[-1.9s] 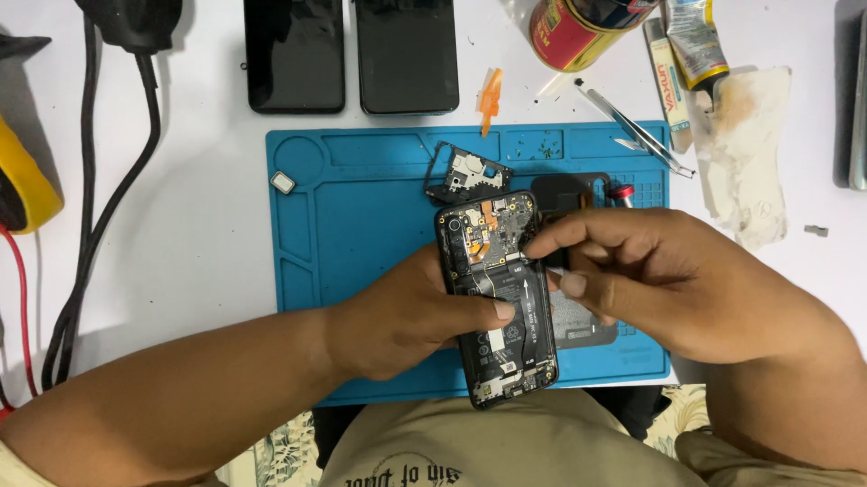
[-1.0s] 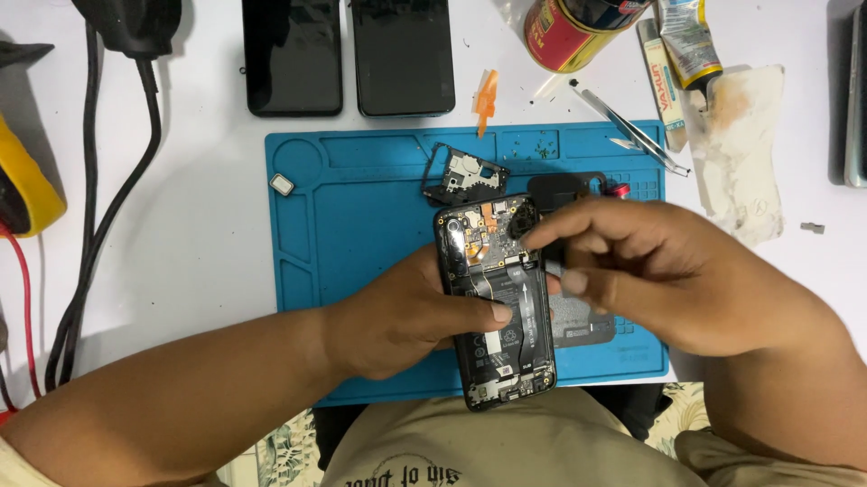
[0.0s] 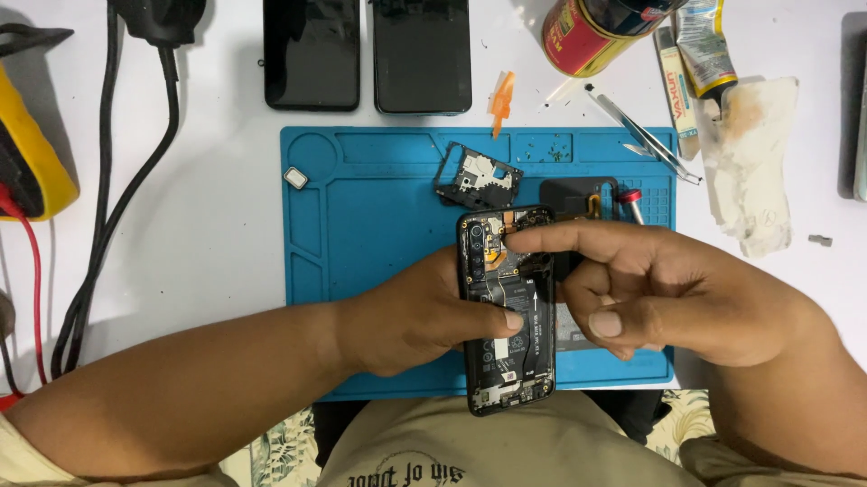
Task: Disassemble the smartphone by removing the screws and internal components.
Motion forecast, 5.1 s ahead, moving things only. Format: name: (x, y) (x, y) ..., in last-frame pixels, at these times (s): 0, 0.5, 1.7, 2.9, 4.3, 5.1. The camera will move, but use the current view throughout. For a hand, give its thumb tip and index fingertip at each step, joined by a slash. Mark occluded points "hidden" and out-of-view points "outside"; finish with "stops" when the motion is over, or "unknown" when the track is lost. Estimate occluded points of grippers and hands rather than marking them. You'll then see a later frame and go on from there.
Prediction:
opened smartphone: (507, 310) (510, 322) (508, 330) (505, 334) (501, 351) (504, 347)
black multi-lens camera module: (477, 252) (477, 252) (477, 252) (477, 252) (503, 288) (506, 282)
left hand: (519, 320)/(552, 270) (521, 335)/(557, 281) (527, 334)/(569, 279) (530, 339)/(577, 270) (521, 362)/(555, 334) (523, 357)/(582, 305)
right hand: (601, 320)/(514, 240) (578, 305)/(517, 259) (542, 338)/(501, 273) (547, 336)/(502, 258) (557, 317)/(510, 268) (558, 298)/(527, 258)

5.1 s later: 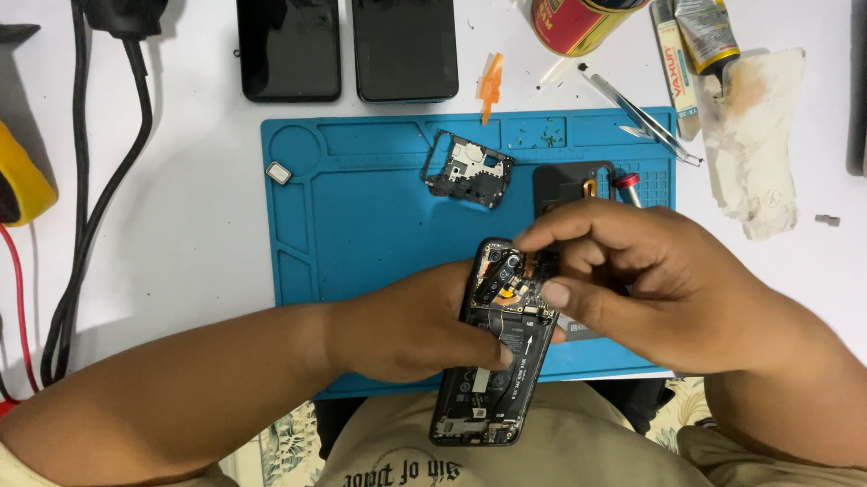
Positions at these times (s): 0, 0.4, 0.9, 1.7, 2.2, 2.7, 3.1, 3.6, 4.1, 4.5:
opened smartphone: (497, 344) (497, 344) (499, 341) (489, 374) (493, 368) (493, 372) (496, 370) (496, 337) (495, 324) (497, 318)
black multi-lens camera module: (497, 277) (499, 278) (542, 242) (467, 172) (459, 170) (462, 168) (561, 190) (553, 191) stops
silver screwdriver with red cap: (633, 199) (633, 199) (633, 199) (633, 199) (633, 199) (633, 199) (633, 199) (633, 199) (633, 199) (681, 240)
left hand: (515, 355)/(578, 298) (516, 353)/(570, 303) (516, 351)/(562, 304) (491, 397)/(557, 346) (496, 386)/(560, 328) (498, 391)/(557, 342) (500, 387)/(557, 338) (509, 345)/(557, 285) (501, 335)/(557, 273) (507, 327)/(555, 259)
right hand: (551, 292)/(519, 252) (532, 284)/(512, 263) (567, 254)/(560, 223) (484, 164)/(468, 158) (523, 120)/(496, 105) (455, 207)/(466, 141) (557, 229)/(553, 158) (654, 205)/(684, 183) (653, 218)/(675, 235) (679, 194)/(701, 197)

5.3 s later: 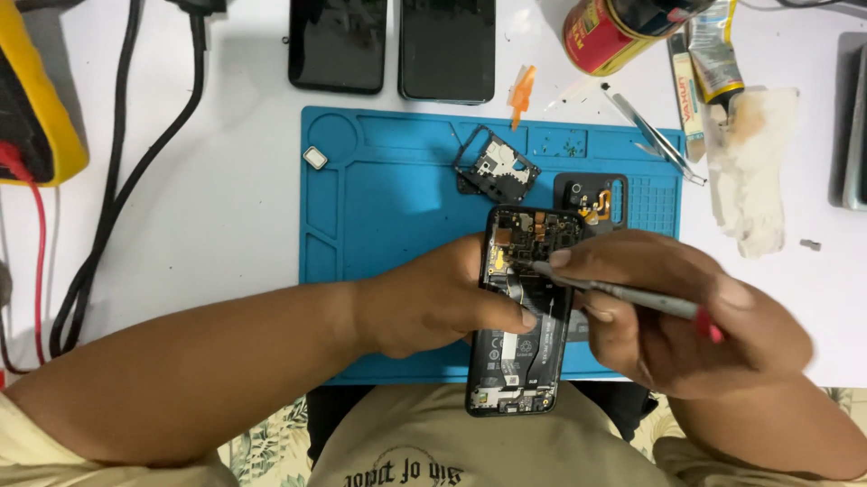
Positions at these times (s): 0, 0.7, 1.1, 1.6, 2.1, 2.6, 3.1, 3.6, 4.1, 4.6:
silver screwdriver with red cap: (627, 294) (586, 280) (552, 269) (587, 270) (603, 279) (621, 289) hidden hidden (794, 77) (773, 81)
left hand: (533, 318)/(575, 267) (534, 320)/(562, 285) (535, 323)/(562, 287) (537, 321)/(554, 290) (546, 321)/(550, 297) (535, 321)/(524, 300) (537, 316)/(555, 280) (537, 314)/(573, 286) (542, 311)/(575, 283) (539, 313)/(576, 278)
right hand: (642, 295)/(574, 262) (575, 304)/(640, 273) (554, 284)/(575, 276) (559, 281)/(577, 270) (595, 295)/(593, 276) (560, 304)/(616, 290) (607, 263)/(727, 171) (655, 224)/(844, 92) (686, 95)/outside (659, 100)/(762, 2)

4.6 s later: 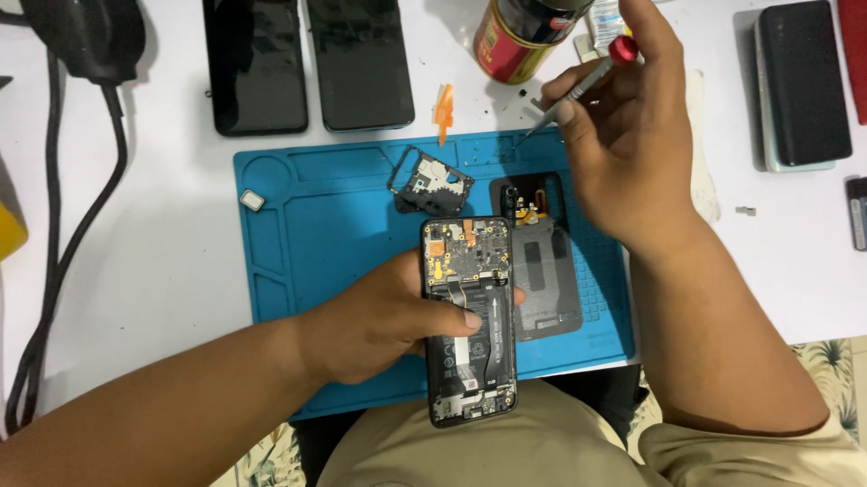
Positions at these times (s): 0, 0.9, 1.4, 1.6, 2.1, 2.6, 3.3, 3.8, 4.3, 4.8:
opened smartphone: (469, 321) (468, 318) (467, 317) (465, 317) (453, 346) (451, 354) (452, 341) (455, 336) stops
silver screwdriver with red cap: (578, 91) (594, 88) (613, 98) (590, 167) (501, 289) (495, 298) (524, 278) (555, 261) (515, 267) (525, 245)
small camera with copper foil: (469, 231) (469, 231) (469, 231) (469, 231) (469, 231) (469, 231) (469, 231) (469, 231) (468, 248) (477, 247)
left hand: (475, 320)/(518, 280) (473, 318)/(520, 277) (473, 320)/(520, 267) (468, 321)/(516, 272) (476, 345)/(514, 315) (471, 354)/(507, 327) (471, 341)/(513, 310) (470, 332)/(515, 303) (470, 332)/(510, 295) (468, 330)/(510, 306)
right hand: (564, 103)/(624, 6) (546, 107)/(563, 103) (570, 114)/(555, 123) (569, 181)/(532, 186) (506, 270)/(499, 282) (511, 282)/(519, 290) (524, 257)/(477, 272) (547, 242)/(517, 263) (513, 240)/(481, 261) (516, 243)/(493, 240)

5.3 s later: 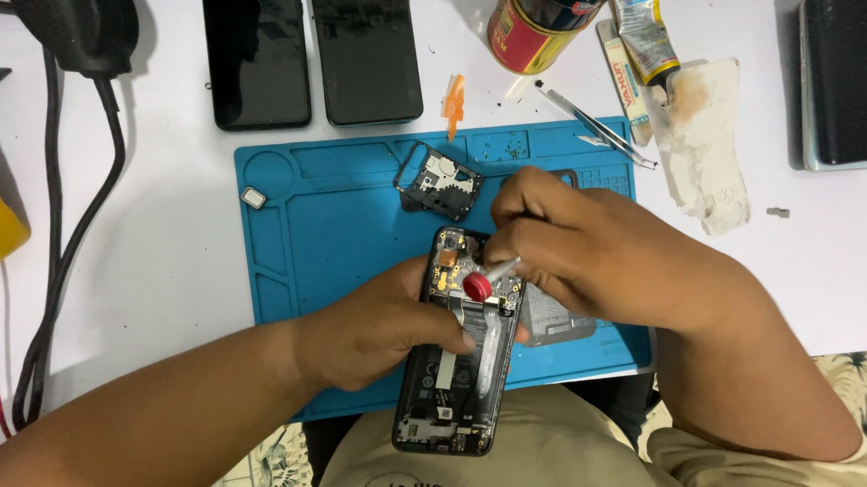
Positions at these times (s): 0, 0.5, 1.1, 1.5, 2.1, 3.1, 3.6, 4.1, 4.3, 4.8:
opened smartphone: (462, 341) (462, 318) (467, 313) (469, 312) (475, 317) (442, 276) stops
silver screwdriver with red cap: (501, 269) (549, 186) (564, 161) (581, 148) (593, 144) (634, 264) (628, 270) (635, 278) (615, 284) (609, 282)
left hand: (475, 342)/(523, 321) (480, 276)/(517, 290) (482, 279)/(514, 287) (483, 295)/(521, 276) (484, 316)/(531, 286) (452, 257)/(488, 256) (452, 255)/(489, 254) (456, 256)/(490, 252) (459, 255)/(489, 254) (454, 254)/(489, 241)
right hand: (520, 254)/(500, 255) (543, 202)/(549, 199) (558, 178)/(559, 160) (568, 157)/(577, 145) (580, 155)/(592, 140) (609, 288)/(588, 237) (592, 281)/(563, 239) (599, 292)/(561, 242) (566, 290)/(544, 233) (561, 296)/(534, 233)

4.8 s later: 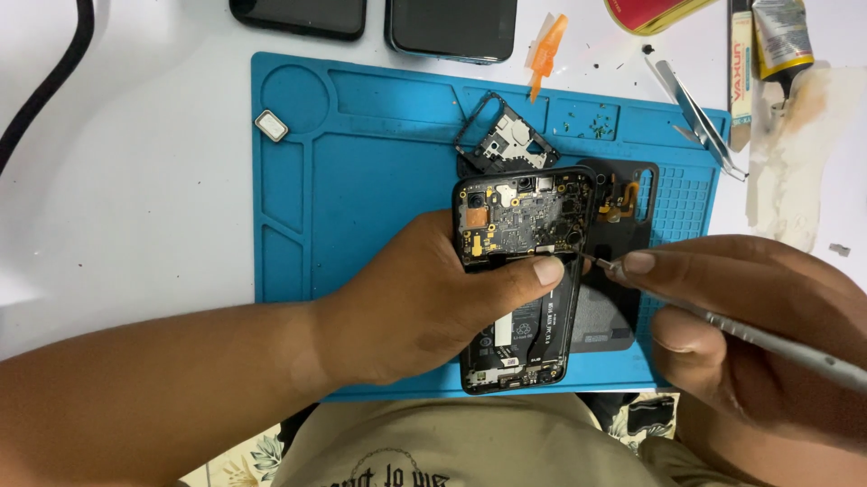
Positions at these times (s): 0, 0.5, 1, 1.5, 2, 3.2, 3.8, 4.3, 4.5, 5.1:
opened smartphone: (522, 280) (518, 278) (521, 280) (523, 288) (529, 293) (529, 293) (525, 297) stops
silver screwdriver with red cap: (745, 333) (693, 298) (708, 276) (737, 280) (703, 293) (815, 281) (785, 81) (768, 92) (759, 93) (781, 80)
left hand: (555, 262)/(576, 244) (548, 260)/(569, 249) (558, 259)/(577, 236) (567, 270)/(578, 218) (577, 274)/(589, 228) (575, 280)/(588, 245) (567, 279)/(585, 237) (566, 282)/(585, 240) (571, 284)/(589, 241) (570, 281)/(595, 254)
right hand: (672, 335)/(640, 248) (678, 328)/(680, 296) (661, 291)/(769, 294) (702, 300)/(829, 272) (683, 322)/(715, 279) (751, 291)/outside (766, 82)/outside (745, 94)/outside (723, 98)/outside (687, 108)/(708, 96)

